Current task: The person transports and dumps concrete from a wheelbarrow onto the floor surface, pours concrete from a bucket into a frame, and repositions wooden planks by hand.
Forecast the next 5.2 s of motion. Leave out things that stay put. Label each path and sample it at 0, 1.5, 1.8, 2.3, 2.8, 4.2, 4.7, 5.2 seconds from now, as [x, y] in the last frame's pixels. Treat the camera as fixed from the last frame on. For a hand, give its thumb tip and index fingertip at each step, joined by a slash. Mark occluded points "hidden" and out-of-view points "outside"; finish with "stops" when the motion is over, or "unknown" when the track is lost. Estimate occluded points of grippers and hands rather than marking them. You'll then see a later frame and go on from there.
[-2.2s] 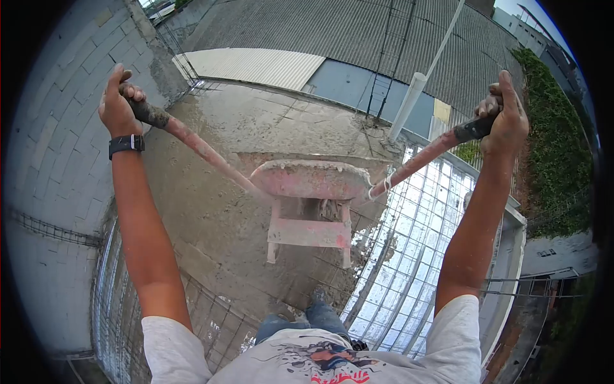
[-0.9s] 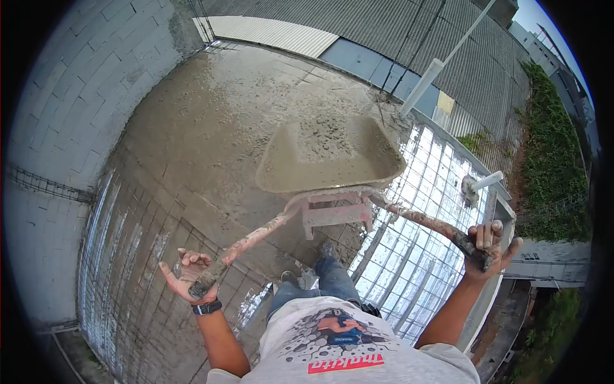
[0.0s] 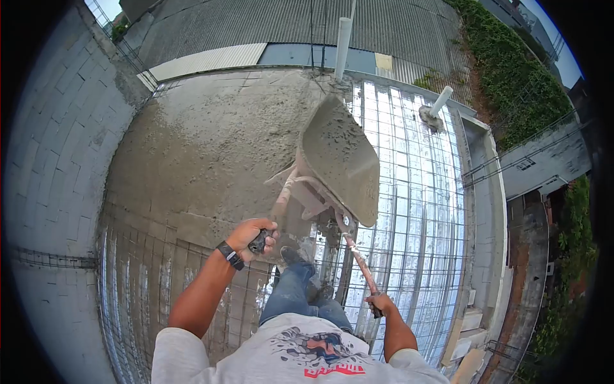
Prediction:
pink cement-coated wheelbarrow: [334, 171] [303, 217] [315, 283] [319, 376] outside outside hidden hidden
left hand: [278, 231]/[281, 231] [227, 302]/[219, 298] [245, 366]/[239, 359] outside outside unknown
right hand: [365, 299]/[370, 301] [363, 312]/[368, 315] [369, 356]/[373, 358] outside outside outside outside unknown

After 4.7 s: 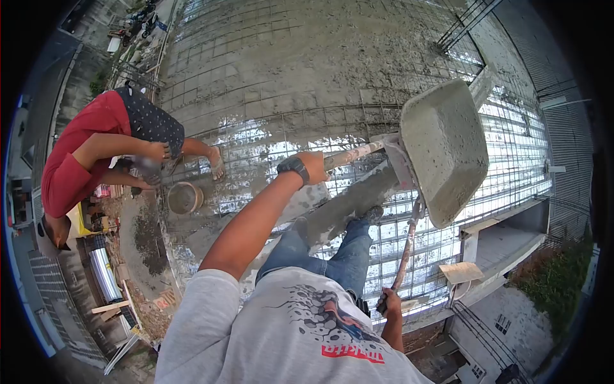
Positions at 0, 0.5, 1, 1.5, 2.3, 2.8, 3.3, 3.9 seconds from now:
pink cement-coated wheelbarrow: [441, 156] [353, 224] [281, 267] [219, 284] [191, 304] [210, 295] [226, 288] [216, 280]
left hand: [329, 180]/[317, 160] [224, 259]/[216, 235] [181, 283]/[175, 265] [155, 282]/[152, 270] [127, 291]/[123, 281] [137, 277]/[134, 266] [155, 271]/[152, 260] [156, 276]/[152, 262]
right hand: [385, 290]/[386, 294] [308, 332]/[308, 336] [260, 345]/[260, 349] [217, 346]/[217, 349] [185, 351]/[187, 352] [190, 340]/[191, 341] [197, 331]/[198, 333] [198, 328]/[199, 331]

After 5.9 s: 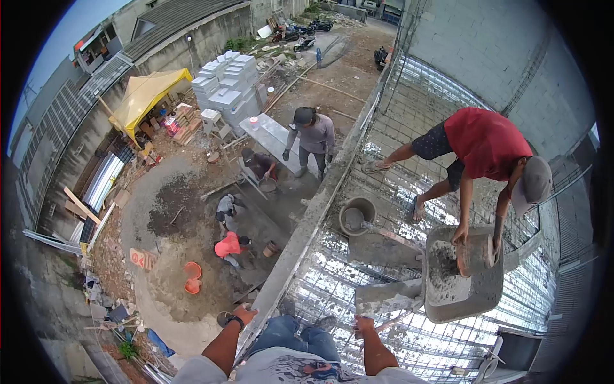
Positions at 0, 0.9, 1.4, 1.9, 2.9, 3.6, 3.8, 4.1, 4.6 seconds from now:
left hand: [258, 311]/[249, 307] [248, 303]/[242, 301] [246, 299]/[241, 299] [257, 300]/[254, 302] [252, 302]/[250, 303] [250, 302]/[248, 302] [249, 314]/[247, 315] [247, 318]/[245, 319] [248, 305]/[247, 308]
right hand: [354, 318]/[356, 321] [336, 301]/[340, 302] [336, 312]/[338, 315] [344, 314]/[344, 317] [347, 313]/[348, 316] [349, 311]/[351, 312] [343, 300]/[346, 300] [333, 292]/[336, 292] [340, 308]/[343, 310]

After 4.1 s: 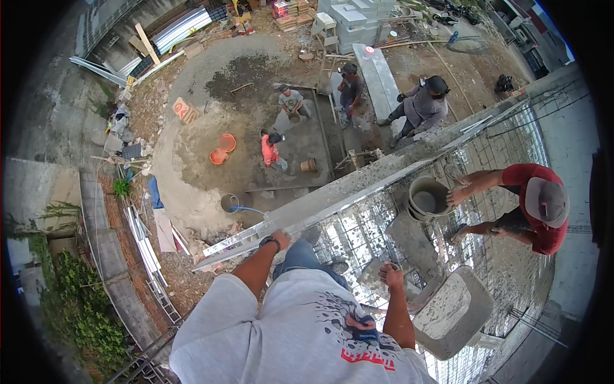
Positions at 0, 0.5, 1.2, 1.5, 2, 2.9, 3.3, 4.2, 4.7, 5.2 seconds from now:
left hand: [291, 237]/[285, 235] [301, 226]/[296, 226] [300, 233]/[292, 232] [301, 232]/[294, 230] [305, 229]/[299, 228] [305, 230]/[297, 227] [308, 231]/[300, 229] [328, 254]/[319, 252] [349, 262]/[344, 259] [366, 263]/[365, 260]
right hand: [386, 264]/[385, 265] [379, 279]/[377, 281] [377, 277]/[375, 279] [376, 279]/[375, 281] [373, 281]/[371, 283] [372, 279]/[370, 281] [371, 281]/[369, 282] [386, 290]/[382, 291] [391, 310]/[385, 311] [377, 317]/[372, 319]

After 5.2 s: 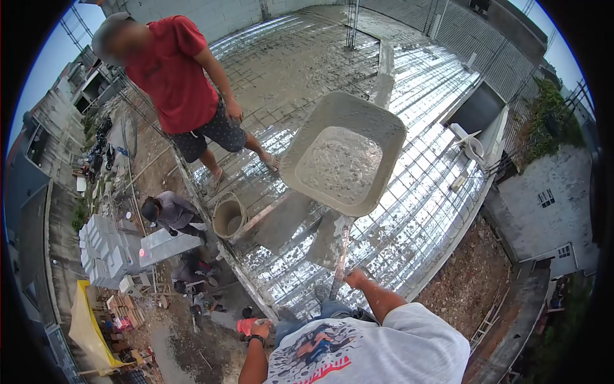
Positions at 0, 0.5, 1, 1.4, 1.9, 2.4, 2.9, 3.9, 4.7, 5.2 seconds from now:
left hand: [270, 321]/[270, 321] [246, 331]/[246, 333] [245, 338]/[243, 338] [247, 327]/[242, 328] [321, 291]/[312, 294] [359, 265]/[349, 265] [390, 189]/[382, 191] [431, 163]/[426, 171] [425, 146]/[419, 152] [411, 77]/[408, 80]
right hand: [341, 278]/[348, 278] [324, 295]/[329, 294] [319, 307]/[326, 304] [344, 316]/[350, 321] [421, 305]/[420, 309] [439, 283]/[439, 285] [463, 220]/[462, 224] [478, 153]/[477, 155] [475, 145]/[476, 148] [459, 89]/[459, 93]

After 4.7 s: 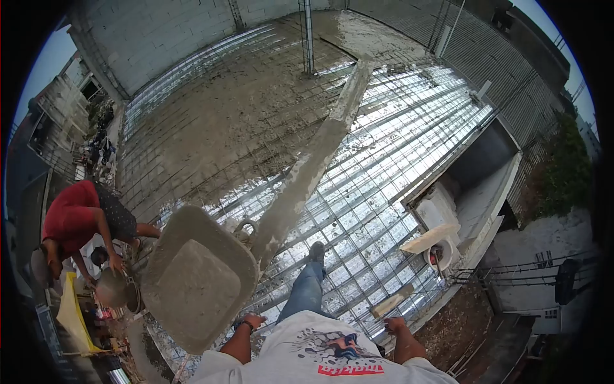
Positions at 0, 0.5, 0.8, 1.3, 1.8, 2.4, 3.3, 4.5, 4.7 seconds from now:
wide concrete-covered plank: [343, 46] [343, 46] [343, 46] [343, 46] [343, 46] [343, 46] [343, 46] [354, 55] [355, 51]
left hand: [267, 319]/[260, 322] [290, 189]/[283, 194] [315, 176]/[304, 181] [356, 131]/[348, 136] [356, 118]/[346, 123] [369, 68]/[364, 72] [378, 59]/[376, 62] [368, 65]/[371, 70] [368, 64]/[371, 69]
right hand: [383, 320]/[384, 322] [399, 212]/[398, 216] [408, 239]/[407, 242] [441, 144]/[441, 147] [434, 134]/[435, 138] [428, 91]/[430, 94] [411, 49]/[413, 51] [378, 62]/[380, 64] [380, 57]/[383, 58]

